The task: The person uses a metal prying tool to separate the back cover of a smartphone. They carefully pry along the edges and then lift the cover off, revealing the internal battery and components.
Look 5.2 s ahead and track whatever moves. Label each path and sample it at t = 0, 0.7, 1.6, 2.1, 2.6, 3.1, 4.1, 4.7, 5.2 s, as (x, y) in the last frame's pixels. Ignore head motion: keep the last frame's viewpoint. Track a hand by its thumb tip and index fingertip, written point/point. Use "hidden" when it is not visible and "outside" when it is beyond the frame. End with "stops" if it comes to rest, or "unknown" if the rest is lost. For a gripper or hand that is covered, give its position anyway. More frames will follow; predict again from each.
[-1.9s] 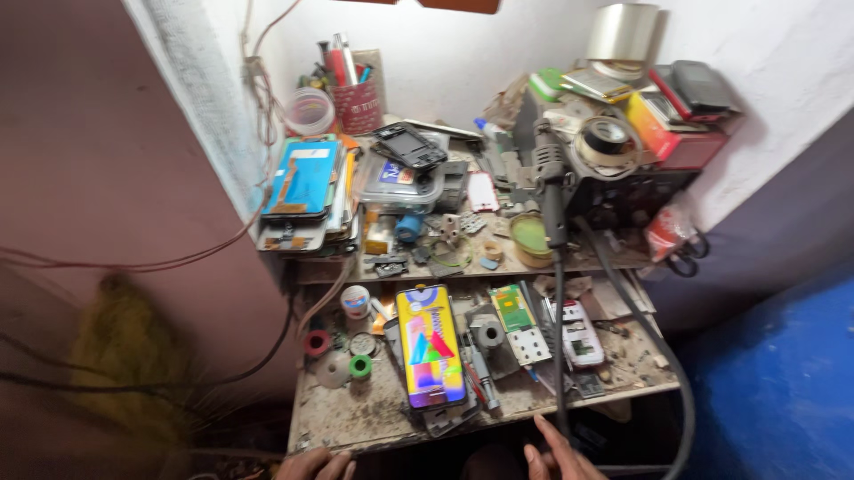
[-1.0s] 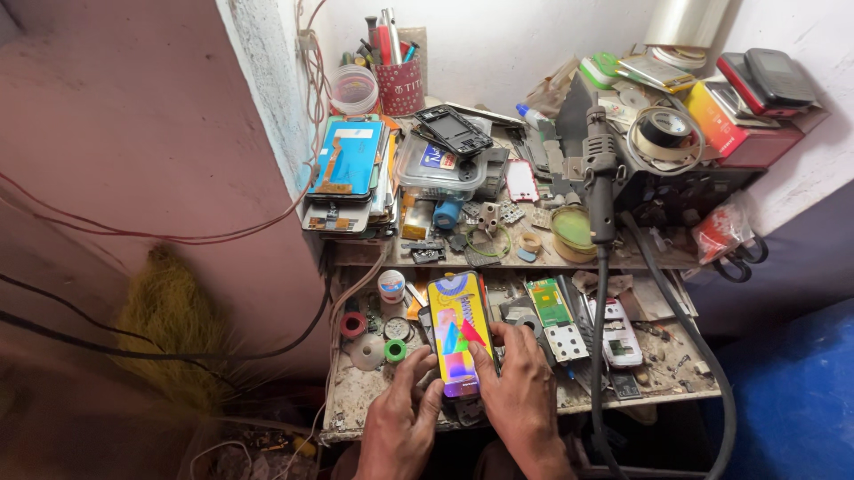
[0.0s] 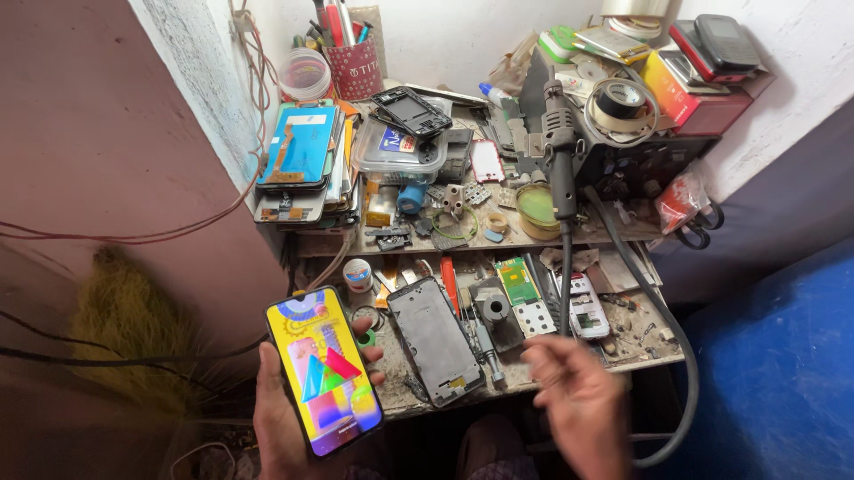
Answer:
smartphone: (324, 371) (320, 378) (303, 388) (303, 389) (333, 386) (365, 352) (375, 364) (369, 364) (349, 354)
SIM ejector pin: hidden hidden hidden (283, 261) (429, 307) (390, 349) (383, 348) (388, 352) (421, 288)
left hand: (260, 344)/(328, 308) (246, 355)/(323, 320) (216, 367)/(293, 328) (220, 370)/(298, 331) (260, 366)/(342, 347) (374, 367)/(339, 327) (381, 371)/(356, 340) (391, 376)/(316, 328) (353, 373)/(319, 336)
right hand: (532, 357)/(530, 343) (393, 276)/(392, 270) (339, 262)/(337, 265) (296, 264)/(303, 262) (441, 320)/(435, 311) (409, 354)/(404, 341) (396, 347)/(390, 347) (393, 354)/(393, 356) (429, 302)/(427, 297)

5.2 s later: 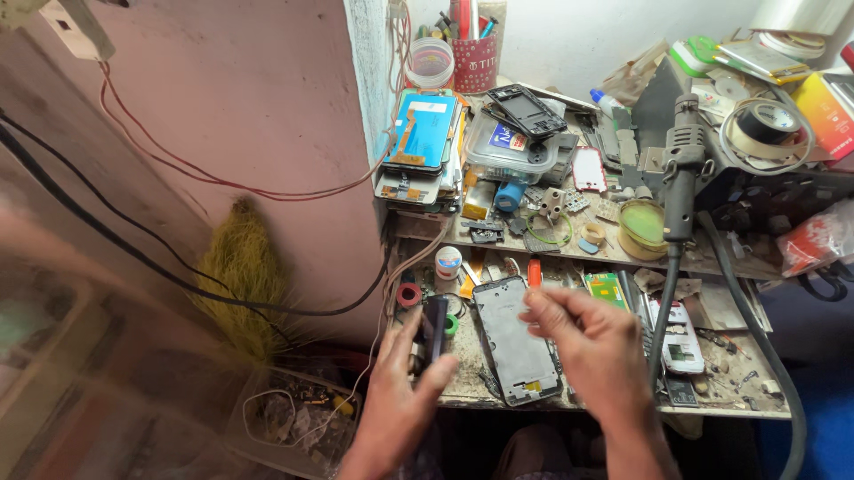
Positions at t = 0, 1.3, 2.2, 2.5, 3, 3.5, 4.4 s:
smartphone: (434, 340) (423, 380) (484, 392) (487, 393) stops
left hand: (451, 358)/(415, 316) (390, 355)/(425, 354) (447, 340)/(448, 353) (444, 340)/(447, 352) (444, 343)/(448, 350) (443, 347)/(440, 355) (434, 344)/(440, 362)
right hand: (534, 306)/(529, 300) (479, 325)/(481, 309) (501, 390)/(500, 354) (502, 392)/(502, 355) (496, 396)/(502, 356) (488, 396)/(497, 359) (500, 394)/(500, 360)

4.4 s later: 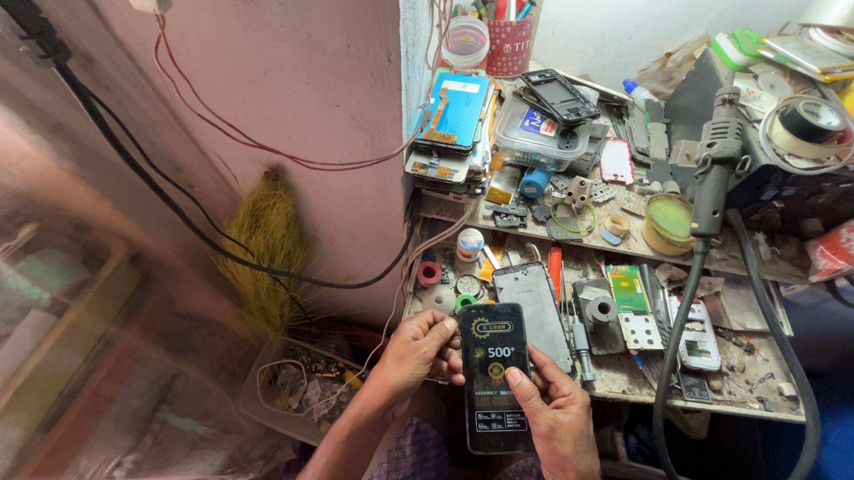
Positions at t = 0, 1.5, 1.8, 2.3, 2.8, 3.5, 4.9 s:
smartphone: (496, 379) (514, 477) outside (470, 438) (490, 473) outside outside
metal prying tool: hidden hidden hidden (673, 375) (758, 356) (704, 383) outside
small dirty rag: (683, 280) (683, 280) (683, 280) (683, 280) (762, 278) (687, 327) (687, 327)
left hand: (451, 321)/(455, 339) outside/(519, 455) outside/(505, 462) (434, 460)/(465, 411) outside/(487, 425) outside/(491, 459) outside/(493, 470)
right hand: (513, 375)/(515, 342) outside/(498, 454) outside/(513, 479) (693, 386)/(709, 380) (755, 417)/(747, 413) (720, 436)/(716, 412) outside

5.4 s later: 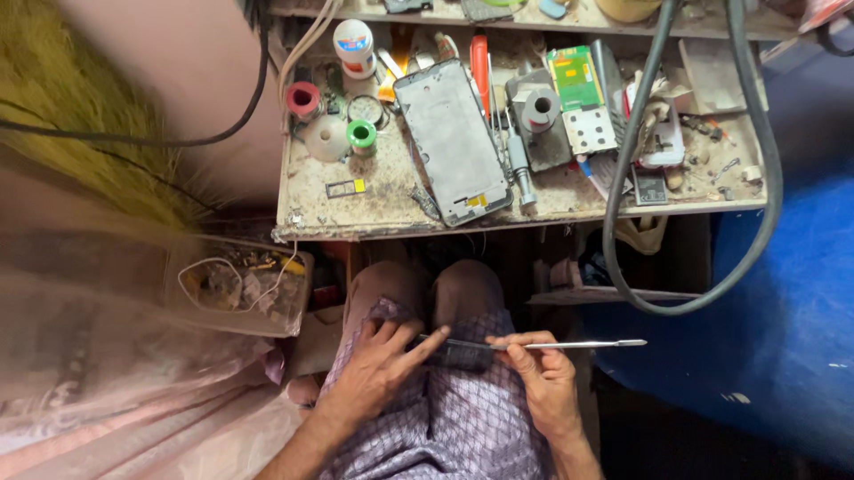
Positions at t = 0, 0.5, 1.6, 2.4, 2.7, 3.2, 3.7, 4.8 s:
smartphone: (454, 352) (433, 347) (379, 371) (377, 374) (381, 377) (383, 343) (425, 446) (420, 446)
metal prying tool: (570, 345) (559, 338) (511, 320) (520, 369) (532, 361) (552, 391) (543, 411) (587, 392)
left hand: (415, 361)/(447, 322) (403, 354)/(393, 302) (393, 341)/(352, 276) (414, 357)/(341, 298) (418, 368)/(352, 310) (342, 322)/(330, 298) (412, 434)/(444, 425) outside/(445, 428)
right hand: (514, 348)/(507, 343) (504, 346)/(497, 341) (429, 316)/(421, 306) (421, 341)/(422, 332) (434, 344)/(433, 334) (474, 358)/(458, 342) (462, 404)/(452, 391) (528, 385)/(516, 378)

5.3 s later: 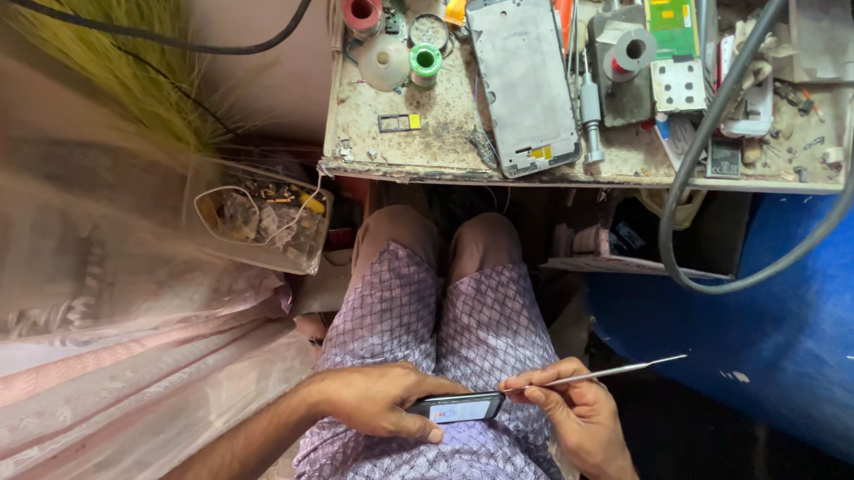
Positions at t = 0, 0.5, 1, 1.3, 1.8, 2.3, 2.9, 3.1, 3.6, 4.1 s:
smartphone: (451, 409) (452, 412) (449, 417) (448, 420) (450, 421) (453, 425) (434, 389) (436, 392) (432, 397) (433, 399)
metal prying tool: (595, 375) (590, 372) (589, 392) (585, 411) (586, 415) (644, 378) (582, 387) (591, 392) (589, 408) (591, 416)
left hand: (441, 442)/(468, 394) (439, 438)/(467, 402) (433, 447)/(460, 403) (436, 453)/(457, 408) (440, 456)/(456, 411) (433, 448)/(460, 407) (434, 384)/(465, 378) (436, 341)/(480, 378) (424, 355)/(472, 382) (422, 363)/(470, 388)
right hand: (534, 387)/(531, 384) (532, 389)/(530, 387) (527, 397)/(524, 395) (518, 401)/(515, 400) (511, 401)/(514, 400) (573, 370)/(572, 364) (508, 383)/(509, 377) (522, 387)/(523, 380) (510, 401)/(512, 399) (507, 408)/(512, 402)

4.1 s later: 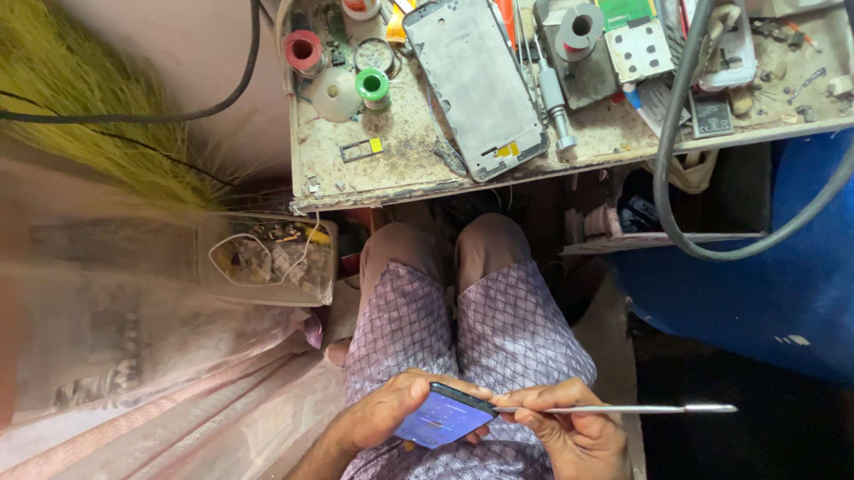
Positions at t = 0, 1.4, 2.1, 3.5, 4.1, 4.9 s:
smartphone: (442, 416) (420, 346) (424, 347) (416, 349) (426, 354) (429, 348)
metal prying tool: (615, 409) (552, 373) (568, 395) (563, 426) (516, 440) (519, 427)
left hand: (422, 383)/(483, 397) (391, 305)/(415, 313) (398, 306)/(414, 300) (398, 316)/(394, 302) (399, 313)/(407, 302) (398, 312)/(409, 301)
right hand: (525, 411)/(530, 405) (486, 380)/(486, 377) (485, 396)/(490, 392) (482, 388)/(493, 386) (474, 399)/(482, 392) (477, 383)/(484, 382)

